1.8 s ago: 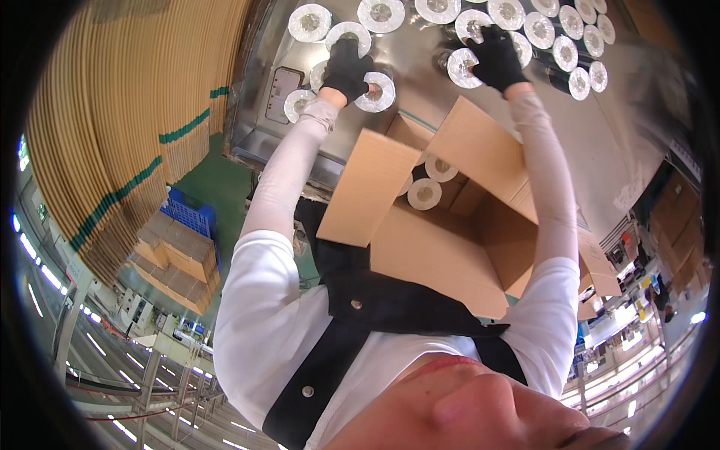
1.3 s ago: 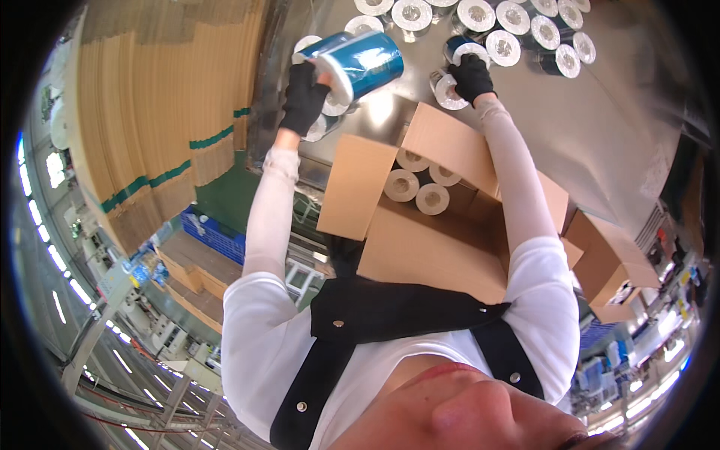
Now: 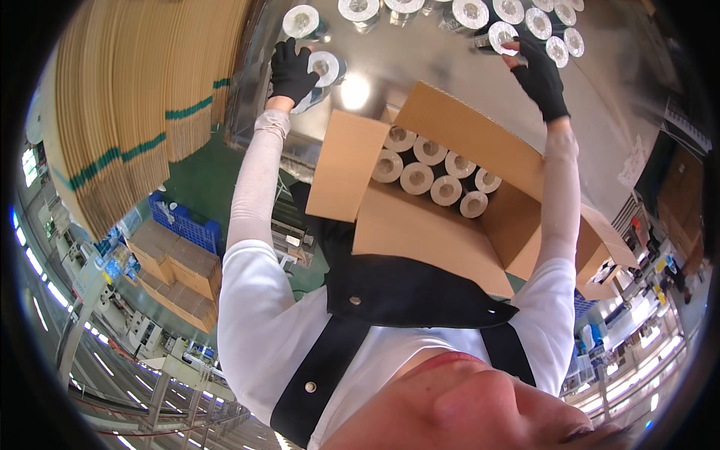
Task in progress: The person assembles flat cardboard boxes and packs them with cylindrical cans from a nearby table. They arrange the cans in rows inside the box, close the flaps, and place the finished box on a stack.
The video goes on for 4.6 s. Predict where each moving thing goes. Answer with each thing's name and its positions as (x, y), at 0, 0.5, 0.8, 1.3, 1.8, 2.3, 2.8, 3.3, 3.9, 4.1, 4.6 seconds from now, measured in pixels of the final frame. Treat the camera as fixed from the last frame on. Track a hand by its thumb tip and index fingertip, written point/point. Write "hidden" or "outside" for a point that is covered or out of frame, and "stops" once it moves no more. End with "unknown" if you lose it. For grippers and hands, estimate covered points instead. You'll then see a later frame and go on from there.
pair of blue cans: (312, 45) (311, 45) (310, 50) (424, 211) (382, 158) (388, 147) stops
pair of blue cans: hidden (505, 34) (521, 67) (497, 223) (418, 173) (423, 162) stops
pair of blue cans: hidden hidden hidden hidden hidden (310, 96) (340, 69) (312, 37) (451, 229) (440, 173) (455, 180)
pair of blue cans: hidden hidden hidden hidden hidden (467, 26) (489, 44) (584, 256) (550, 284) (511, 247) (484, 196)
left hand: (318, 70)/(312, 49) (318, 58)/(321, 36) (306, 49)/(303, 32) (405, 226)/(422, 226) (397, 172)/(400, 167) (296, 103)/(306, 83) (335, 76)/(343, 55) (289, 41)/(281, 31) (450, 229)/(467, 228) (432, 186)/(454, 181) (419, 77)/(425, 65)
right hand: (508, 65)/(504, 50) (503, 45)/(499, 32) (551, 93)/(547, 69) (496, 240)/(502, 223) (411, 188)/(408, 174) (470, 34)/(463, 26) (490, 58)/(481, 34) (583, 282)/(595, 258) (539, 302)/(558, 289) (500, 255)/(506, 243) (488, 131)/(493, 130)

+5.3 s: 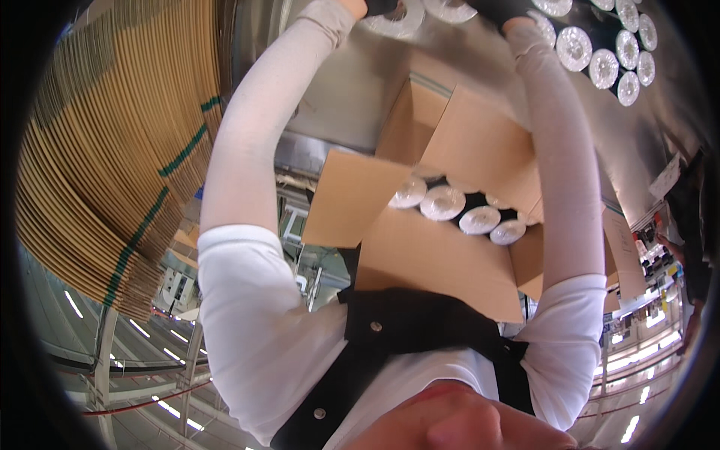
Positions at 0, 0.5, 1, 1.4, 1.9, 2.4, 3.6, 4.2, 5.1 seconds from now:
cardboard box: (444, 208) (444, 208) (444, 208) (444, 208) (444, 208) (444, 208) (477, 201) (474, 191) (555, 204)
pair of blue cans: (394, 13) (367, 190) (405, 211) (404, 213) (404, 213) (404, 213) (404, 213) hidden hidden
pair of blue cans: hidden (632, 194) (450, 238) (455, 230) (455, 230) (455, 230) (455, 230) (455, 230) hidden
pair of blue cans: hidden hidden hidden hidden outside (504, 206) (493, 245) (493, 245) hidden
pair of blue cans: hidden hidden hidden (558, 50) (538, 33) (536, 57) (522, 256) hidden hidden
left hand: (398, 2)/outside (254, 186)/(261, 145) (409, 229)/(420, 216) (429, 18)/outside outside (416, 227)/(464, 207) (328, 198)/(308, 165) (391, 263)/(404, 222) (474, 217)/(480, 194)
right hand: outside (636, 244)/(649, 215) (444, 258)/(443, 249) (565, 65)/(575, 63) (522, 33)/(540, 23) (572, 60)/(578, 49) (544, 265)/(566, 260) (567, 190)/(601, 187) (496, 281)/(513, 276)

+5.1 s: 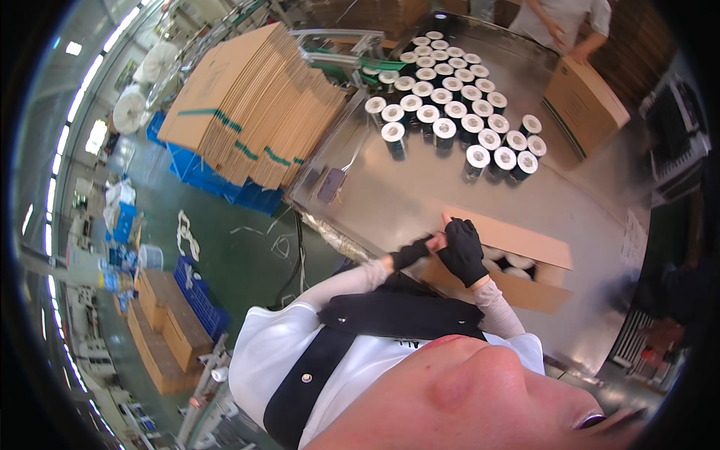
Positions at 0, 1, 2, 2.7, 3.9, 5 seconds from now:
cardboard box: (501, 261) (575, 295) stops
cardboard box: hidden (203, 94) (402, 244) (399, 225) (409, 219) (388, 211)
left hand: (419, 238)/(424, 233) (207, 136)/(197, 138) (301, 142)/(299, 130) (302, 152)/(295, 135) (394, 200)/(394, 173) (318, 153)/(329, 146)
right hand: (434, 238)/(441, 216) (350, 230)/(352, 215) (515, 333)/(515, 320) (506, 283)/(537, 287) (517, 201)/(513, 203) (471, 285)/(468, 281)

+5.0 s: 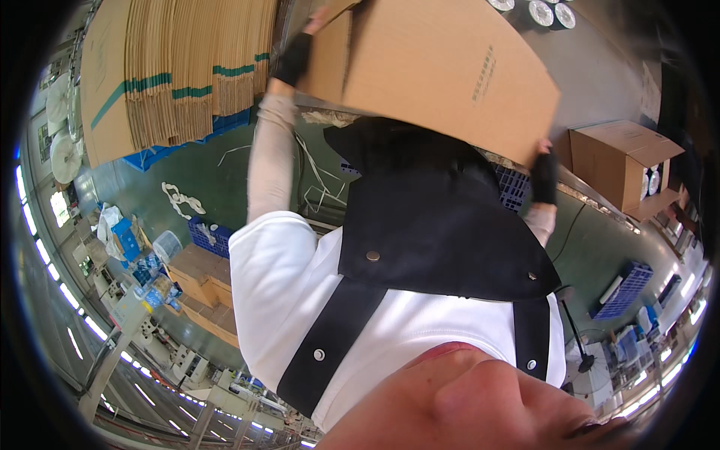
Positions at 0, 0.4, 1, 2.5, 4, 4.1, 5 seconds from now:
cardboard box: (439, 73) (507, 88) (492, 93) (487, 106) (493, 105) stops
pair of blue cans: hidden hidden hidden hidden (451, 102) (449, 102) (446, 78)
pair of blue cans: hidden hidden hidden hidden (509, 116) (494, 111) (477, 87)
pair of blue cans: hidden hidden hidden hidden (555, 11) (555, 11) (545, 29)
left hand: (310, 26)/(318, 11) (414, 77)/(409, 67) (382, 57)/(379, 49) (445, 34)/(437, 39) (460, 118)/(461, 108) (466, 116)/(465, 106) (402, 2)/outside
right hand: (542, 145)/(536, 139) (573, 151)/(577, 107) (553, 143)/(559, 136) (477, 47)/(480, 44) (502, 120)/(501, 103) (490, 116)/(489, 100) (540, 28)/(545, 19)

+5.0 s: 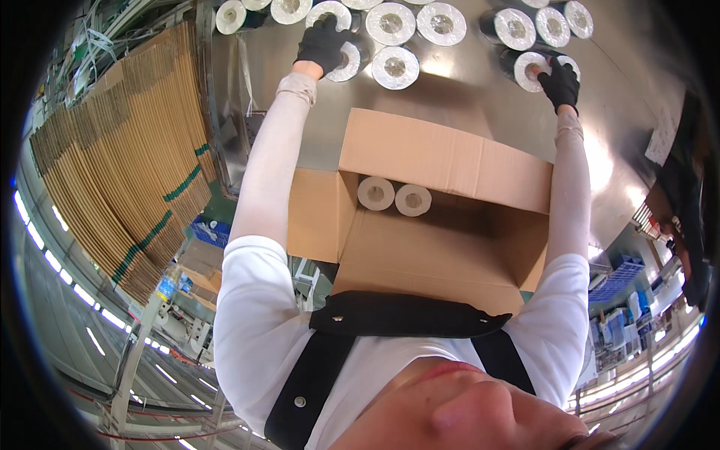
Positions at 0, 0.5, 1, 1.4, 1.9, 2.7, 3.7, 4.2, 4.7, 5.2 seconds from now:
pair of blue cans: (334, 40) (384, 153) (449, 183) (453, 205) (453, 205) hidden hidden hidden hidden hidden
pair of blue cans: (544, 71) (615, 176) (499, 264) (484, 213) (484, 213) hidden hidden hidden hidden hidden
pair of blue cans: hidden hidden hidden (413, 124) (402, 53) (368, 291) (365, 196) stops
pair of blue cans: hidden hidden hidden hidden (529, 30) (463, 292) (410, 202) stops
pair of blue cans: hidden hidden hidden hidden hidden hidden (379, 9) (376, 63) (464, 232) (454, 206)
pair of blue cans: hidden hidden hidden hidden hidden hidden (439, 17) (518, 33) (517, 280) (496, 212)
left hand: (342, 58)/(350, 35) (343, 172)/(345, 142) (465, 193)/(465, 177) (419, 200)/(436, 184) (401, 67)/(414, 51) (357, 283)/(362, 272) (378, 4)/outside (302, 44)/(285, 9) (486, 240)/(492, 232) (352, 131)/(354, 110)
right hand: (535, 75)/(547, 60) (639, 205)/(643, 185) (498, 279)/(503, 267) (470, 222)/(466, 198) (520, 33)/(531, 14) (491, 317)/(488, 290) (436, 24)/(426, 20) (558, 56)/(555, 23) (532, 314)/(545, 288) (494, 214)/(486, 195)

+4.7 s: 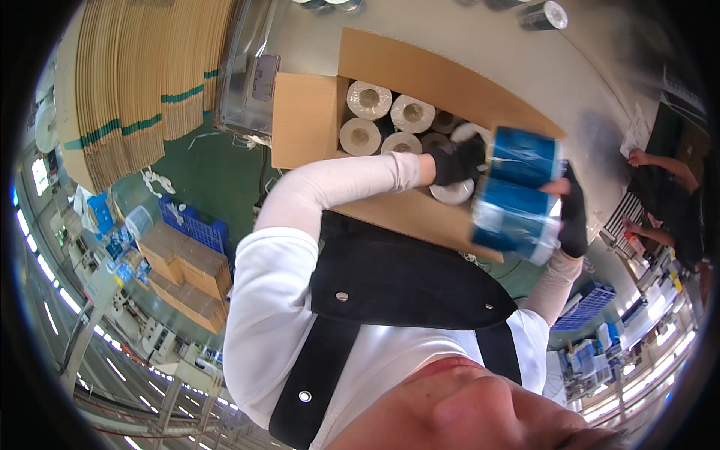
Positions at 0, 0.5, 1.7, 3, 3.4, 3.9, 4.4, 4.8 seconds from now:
pair of blue cans: (459, 163) (448, 141) (448, 141) hidden hidden hidden hidden hidden
pair of blue cans: (520, 193) (489, 146) (489, 146) (489, 146) (489, 146) (489, 146) hidden hidden
pair of blue cans: hidden hidden outside (364, 110) stops
pair of blue cans: hidden hidden (528, 8) (418, 123) stops
pair of blue cans: hidden hidden hidden hidden outside outside (479, 154) (456, 121)
pair of blue cans: hidden hidden hidden hidden outside (481, 6) (569, 163) (509, 146)
left hand: (481, 169)/(486, 164) (379, 26)/(383, 14) (339, 7)/outside outside outside outside (482, 174)/(487, 167) (459, 144)/(468, 127)
right hand: (544, 217)/(551, 189) (492, 117)/(483, 105) (524, 4)/(532, 7) outside outside (504, 6)/outside (595, 198)/(597, 176) (509, 178)/(508, 160)

